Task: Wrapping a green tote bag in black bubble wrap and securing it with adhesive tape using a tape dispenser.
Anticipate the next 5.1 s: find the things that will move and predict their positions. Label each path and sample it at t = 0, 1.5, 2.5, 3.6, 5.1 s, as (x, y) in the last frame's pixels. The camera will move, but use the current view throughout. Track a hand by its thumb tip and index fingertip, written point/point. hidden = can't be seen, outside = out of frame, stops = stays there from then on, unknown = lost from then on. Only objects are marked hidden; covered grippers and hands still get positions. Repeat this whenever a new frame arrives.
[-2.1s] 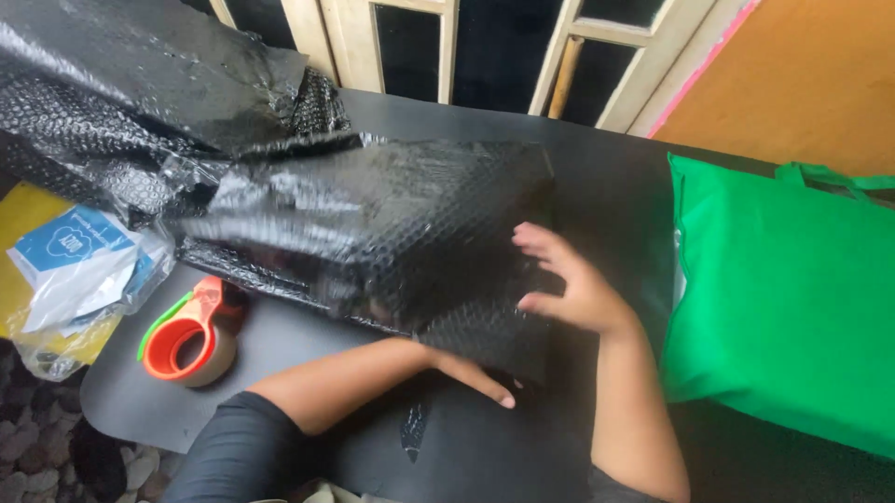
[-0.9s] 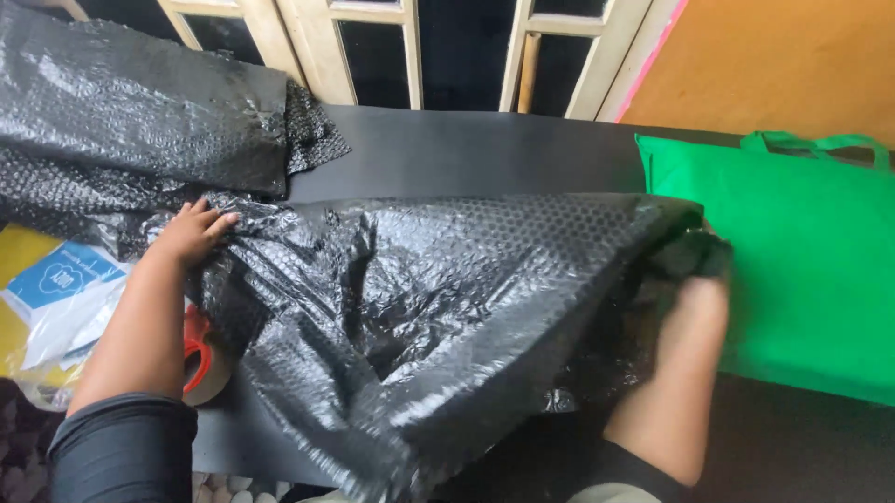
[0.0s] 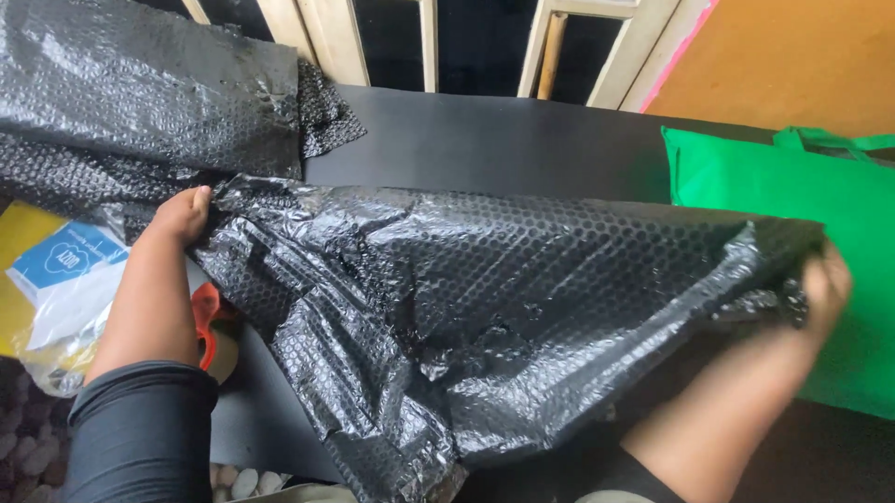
black bubble wrap sheet: (468, 314) (426, 292) (406, 284) (462, 380) (435, 378)
scrap of clear tape: hidden hidden hidden (297, 305) (205, 373)
left hand: (208, 186)/(209, 203) (135, 201)/(167, 190) (157, 210)/(173, 197) (311, 314)/(279, 313) (190, 388)/(197, 391)
right hand: (793, 240)/(797, 231) (201, 232)/(200, 212) (227, 254)/(228, 256) (328, 291)/(333, 295) (317, 309)/(338, 278)

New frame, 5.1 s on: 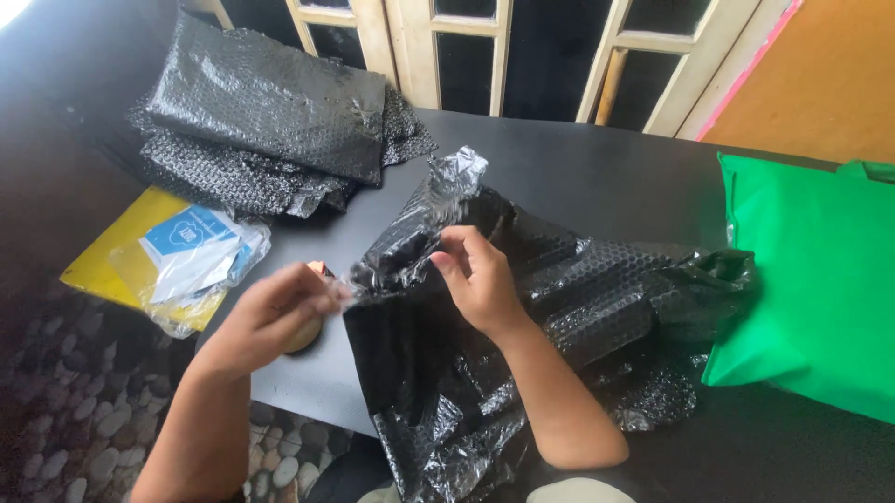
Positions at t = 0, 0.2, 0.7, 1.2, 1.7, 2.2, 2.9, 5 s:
black bubble wrap sheet: (517, 328) (540, 322) (502, 332) (472, 301) (489, 314) (564, 293) (467, 318) (413, 197)
scrap of clear tape: (344, 292) (365, 285) (251, 299) hidden hidden hidden hidden hidden
left hand: (333, 301)/(336, 306) (351, 299)/(348, 299) (233, 325)/(225, 315) (70, 435)/(60, 439) (317, 351)/(310, 320) (388, 315)/(402, 304) (474, 401)/(489, 355) (192, 220)/(187, 198)
right hand: (428, 256)/(442, 237) (382, 315)/(395, 258) (458, 250)/(463, 248) (529, 245)/(527, 196) (638, 320)/(644, 303) (893, 352)/(872, 348) (580, 418)/(549, 400) (615, 335)/(626, 319)

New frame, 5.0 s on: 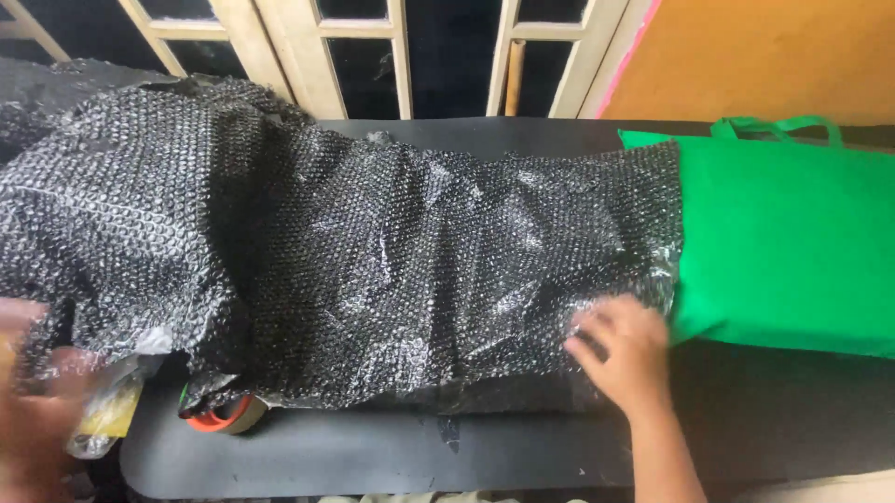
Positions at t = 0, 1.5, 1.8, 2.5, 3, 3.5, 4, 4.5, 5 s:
black bubble wrap sheet: (343, 251) (371, 271) (381, 273) (381, 273) (381, 273) (724, 263) (393, 379) (373, 320) (381, 311)
green tote bag: (790, 238) (765, 256) (730, 252) (658, 245) (420, 259) (450, 255) (652, 270) (654, 274) (643, 275)
left hand: (66, 346)/(50, 322) (651, 407)/(646, 396) (514, 372)/(512, 347) (487, 303)/(463, 277) (245, 307)/(196, 267) (305, 319)/(268, 259) (474, 317)/(459, 256) (310, 160)/(306, 162) (349, 175)/(351, 179)
right hand: (569, 341)/(575, 324) (611, 327)/(614, 300) (734, 314)/(759, 273) (871, 309)/(870, 329) (656, 298)/(653, 297) (831, 275)/(825, 279) (843, 256)/(869, 233) (579, 371)/(562, 371) (562, 383)/(557, 373)

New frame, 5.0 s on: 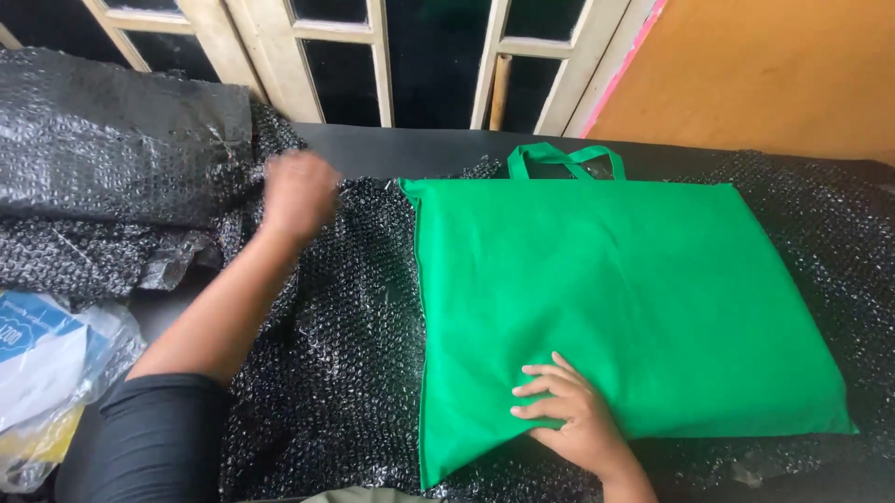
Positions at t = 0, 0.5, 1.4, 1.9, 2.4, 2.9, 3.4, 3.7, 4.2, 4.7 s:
black bubble wrap sheet: (343, 335) (356, 330) (307, 367) (296, 380) (291, 379) (464, 373) (484, 417) (473, 384) (504, 340) (499, 338)
green tote bag: (608, 314) (606, 316) (601, 331) (591, 346) (592, 348) (661, 339) (661, 339) (664, 346) (701, 332) (713, 342)
left hand: (313, 192)/(316, 195) (367, 248)/(354, 197) (197, 406)/(152, 375) (172, 436)/(124, 407) (120, 467)/(137, 401) (590, 418)/(583, 348) (519, 397)/(511, 380) (411, 309)/(392, 268) (524, 215)/(515, 187) (486, 411)/(499, 342)
right hand: (519, 426)/(513, 417) (527, 431)/(521, 426) (488, 430)/(479, 423) (491, 455)/(480, 454) (483, 488)/(482, 460) outside (526, 489)/(547, 449) (531, 479)/(548, 446) (583, 475)/(569, 462) (579, 481)/(590, 485)

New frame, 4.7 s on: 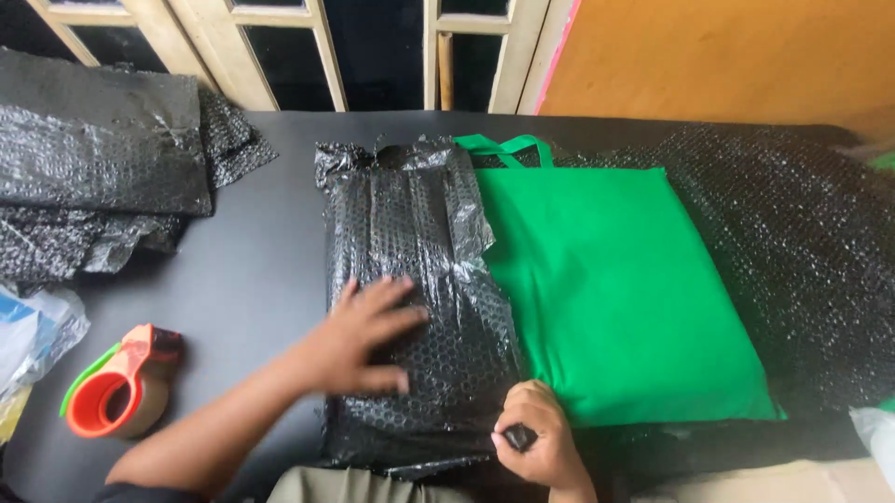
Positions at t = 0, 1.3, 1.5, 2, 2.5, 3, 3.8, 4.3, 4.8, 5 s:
black bubble wrap sheet: (420, 300) (347, 279) (296, 268) (300, 249) (291, 260) (298, 256) (427, 259) (402, 263) stops
green tote bag: (608, 286) (521, 267) (468, 252) (467, 228) (367, 109) stops
left hand: (407, 371)/(419, 305) (331, 405)/(337, 334) (294, 400)/(287, 316) (308, 382)/(291, 309) (330, 364)/(294, 307) (367, 360)/(360, 292) (354, 222)/(357, 214) (358, 250)/(363, 250) (325, 248)/(327, 208) (345, 251)/(344, 211)
right hand: (492, 431)/(502, 434) (632, 345)/(639, 344) (587, 348)/(604, 323) (568, 310)/(616, 303) (654, 306)/(675, 286) (807, 287)/(804, 297) (421, 406)/(428, 395) (364, 313)/(394, 294) (381, 272)/(385, 268) (402, 248)/(390, 235)

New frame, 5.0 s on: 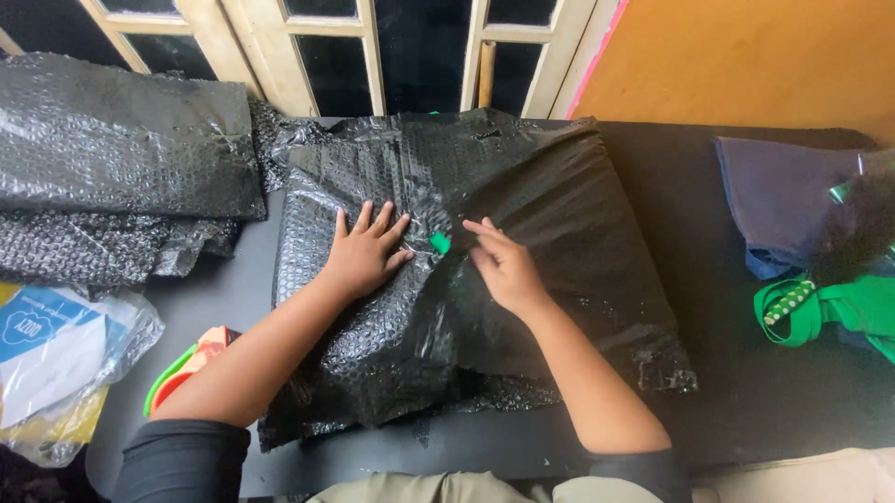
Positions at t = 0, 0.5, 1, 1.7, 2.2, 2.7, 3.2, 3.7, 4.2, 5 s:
orange tape dispenser: (186, 372) (186, 372) (186, 372) (186, 372) (186, 372) (186, 372) (208, 387) (182, 236) (405, 214) (438, 249)
left hand: (412, 255)/(408, 216) (392, 235)/(398, 197) (421, 252)/(416, 219) (419, 251)/(416, 219) (420, 252)/(417, 219) (392, 231)/(382, 182) (220, 442)/(175, 352) (257, 304)/(189, 228) (423, 245)/(395, 201) (442, 307)/(420, 221)
right hand: (474, 252)/(463, 239) (423, 334)/(411, 300) (421, 354)/(411, 287) (563, 366)/(566, 345) (534, 291)/(531, 265) (416, 283)/(411, 228) (415, 284)/(410, 230) (416, 285)/(413, 227) (414, 284)/(440, 209) (453, 225)/(475, 196)

